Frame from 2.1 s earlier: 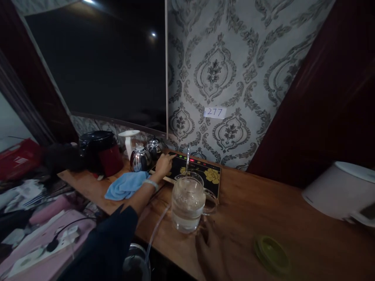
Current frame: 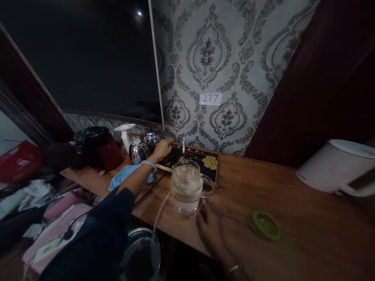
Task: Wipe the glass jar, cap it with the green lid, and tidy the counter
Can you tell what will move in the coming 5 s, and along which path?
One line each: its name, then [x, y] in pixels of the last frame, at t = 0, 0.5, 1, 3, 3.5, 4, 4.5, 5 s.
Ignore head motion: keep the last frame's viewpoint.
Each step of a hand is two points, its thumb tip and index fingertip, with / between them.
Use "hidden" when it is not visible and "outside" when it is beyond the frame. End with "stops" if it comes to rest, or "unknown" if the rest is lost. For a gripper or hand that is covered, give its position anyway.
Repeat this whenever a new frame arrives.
clear glass jar with handle: [187, 189] [187, 189] [186, 191] [206, 203] stops
blue cloth: [127, 177] [127, 177] [127, 177] [127, 177] [132, 203] [145, 266] outside [233, 215]
left hand: [170, 146]/[174, 141] [164, 200]/[164, 187] [176, 218]/[172, 195] [159, 185]/[160, 181] unknown
right hand: [199, 210]/[198, 196] [210, 201]/[210, 184] [209, 190]/[207, 188] [265, 245]/[257, 234] [255, 244]/[248, 236] [250, 259]/[241, 241] outside/[244, 273] [218, 213]/[233, 183]

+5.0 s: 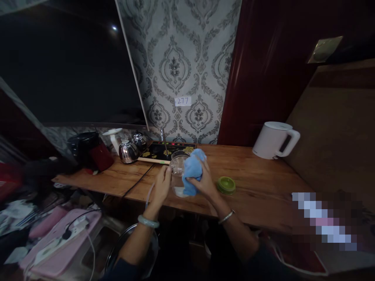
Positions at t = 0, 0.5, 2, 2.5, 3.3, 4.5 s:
clear glass jar with handle: [180, 174] [180, 169] [173, 174] [173, 174] [172, 177] [174, 182]
blue cloth: [193, 171] [187, 182] [171, 211] [153, 167] [161, 185] [173, 173]
left hand: [170, 167]/[172, 173] [170, 167]/[171, 177] [172, 228]/[163, 189] [159, 166]/[155, 156] [169, 176]/[170, 171] [168, 167]/[170, 169]
right hand: [187, 175]/[196, 156] [183, 200]/[179, 182] [174, 219]/[179, 186] [186, 161]/[184, 150] [183, 162]/[184, 148] [185, 177]/[177, 158]

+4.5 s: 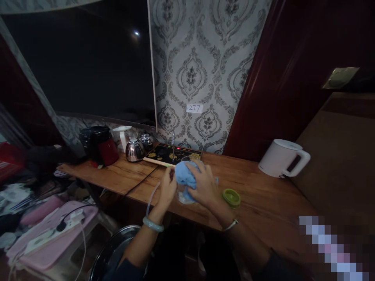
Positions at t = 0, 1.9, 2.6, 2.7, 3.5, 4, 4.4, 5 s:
blue cloth: [187, 177] [199, 155] [206, 170] [207, 172] [195, 217] [165, 192] [175, 186] [185, 219]
left hand: [178, 170]/[178, 172] [181, 171]/[172, 176] [180, 171]/[172, 175] [180, 171]/[172, 175] [172, 183]/[167, 173] [161, 189]/[153, 176] [177, 182]/[171, 169] [184, 209]/[180, 199]
right hand: [193, 183]/[188, 163] [196, 151]/[194, 151] unknown

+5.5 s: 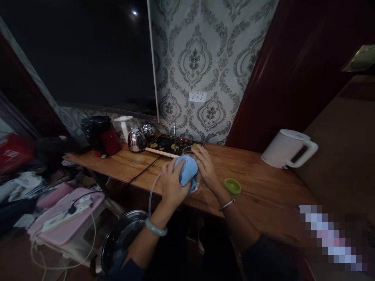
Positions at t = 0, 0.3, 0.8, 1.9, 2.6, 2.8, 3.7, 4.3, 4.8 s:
blue cloth: [187, 171] [187, 180] [192, 204] [205, 188] [211, 162] [203, 162] [185, 150] [211, 167] [203, 160]
left hand: [188, 177]/[185, 162] [191, 186]/[195, 176] [191, 193]/[189, 183] [179, 157]/[182, 156] [176, 151]/[179, 159] [176, 151]/[180, 158] [172, 154]/[174, 163] stops
right hand: [196, 160]/[191, 149] [197, 160]/[190, 151] [194, 203]/[199, 173] [203, 185]/[202, 180] [212, 162]/[210, 160] [204, 159]/[204, 160] [184, 150]/[184, 149] [213, 162]/[210, 159] unknown

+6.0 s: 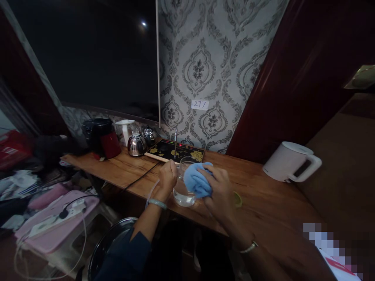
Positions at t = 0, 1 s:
blue cloth: [197, 180] [205, 182]
right hand: [204, 191]/[195, 173] [206, 184]/[202, 171]

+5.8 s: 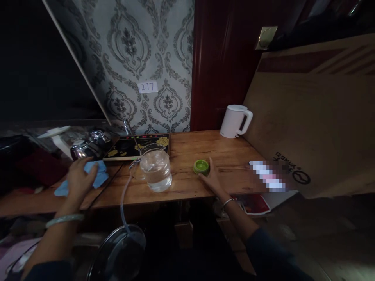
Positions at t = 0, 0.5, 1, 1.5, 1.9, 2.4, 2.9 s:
round green lid: [201, 166] [201, 168] [185, 184] [192, 184] [191, 175] [157, 140] [150, 147]
right hand: [200, 173]/[209, 158] [197, 172]/[205, 158] [184, 196]/[189, 170] [203, 187]/[185, 172] [201, 178]/[187, 161] [156, 148]/[155, 126] [146, 158]/[140, 140]

